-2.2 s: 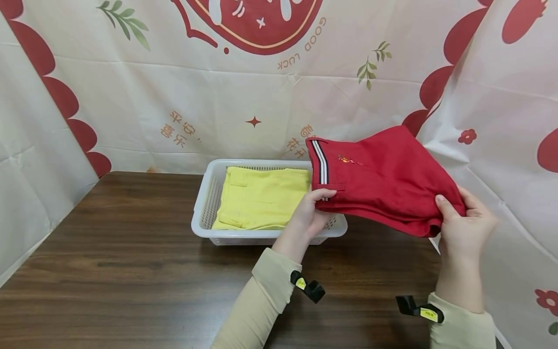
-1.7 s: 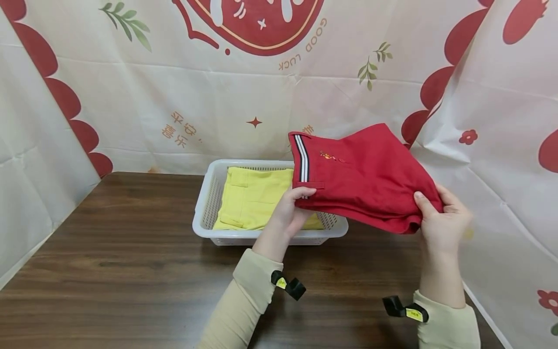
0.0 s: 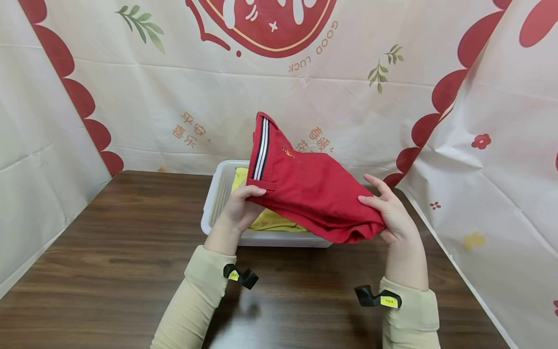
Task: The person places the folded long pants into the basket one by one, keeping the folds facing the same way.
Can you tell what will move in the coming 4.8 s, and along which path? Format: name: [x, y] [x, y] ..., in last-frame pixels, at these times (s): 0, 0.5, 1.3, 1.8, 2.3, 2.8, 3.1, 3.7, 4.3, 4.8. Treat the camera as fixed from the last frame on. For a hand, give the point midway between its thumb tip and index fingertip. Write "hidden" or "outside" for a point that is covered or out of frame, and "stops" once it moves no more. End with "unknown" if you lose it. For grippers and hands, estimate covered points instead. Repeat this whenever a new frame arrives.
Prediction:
folded red pants: [310, 186] [301, 184] [296, 192] [295, 189] [293, 187] [291, 189] [291, 190] [287, 190] stops
left hand: [277, 178] [263, 179] [254, 177] [252, 175] [253, 171] [252, 165] [251, 167] [249, 172] [250, 178] [246, 176]
right hand: [371, 184] [363, 177] [359, 178] [354, 175] [336, 180] [335, 175] [333, 171] [331, 174] [331, 182] [332, 184]

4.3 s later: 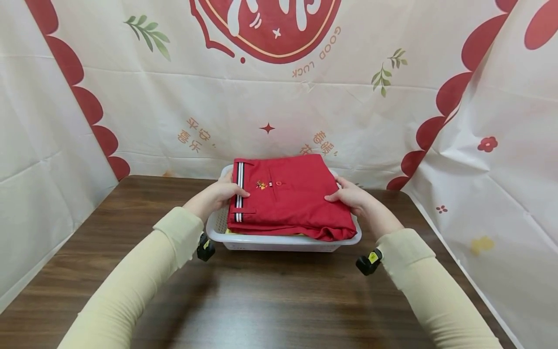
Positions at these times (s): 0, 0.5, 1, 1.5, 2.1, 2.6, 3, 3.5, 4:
left hand: [254, 182] [251, 180] [255, 185] [257, 185] [264, 198] [264, 202] [265, 199] [270, 186] [270, 189]
right hand: [336, 186] [336, 188] [332, 196] [333, 197] [330, 211] [330, 216] [330, 215] [328, 189] [319, 187]

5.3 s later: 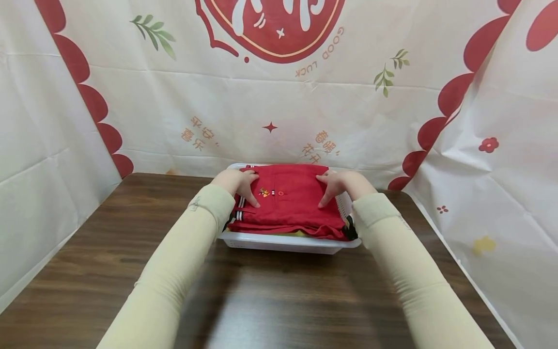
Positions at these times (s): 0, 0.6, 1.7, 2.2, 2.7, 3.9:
left hand: [269, 189] [268, 190] [278, 220] [276, 222] [272, 222] unknown
right hand: [326, 191] [325, 194] [323, 222] [322, 230] [324, 231] unknown

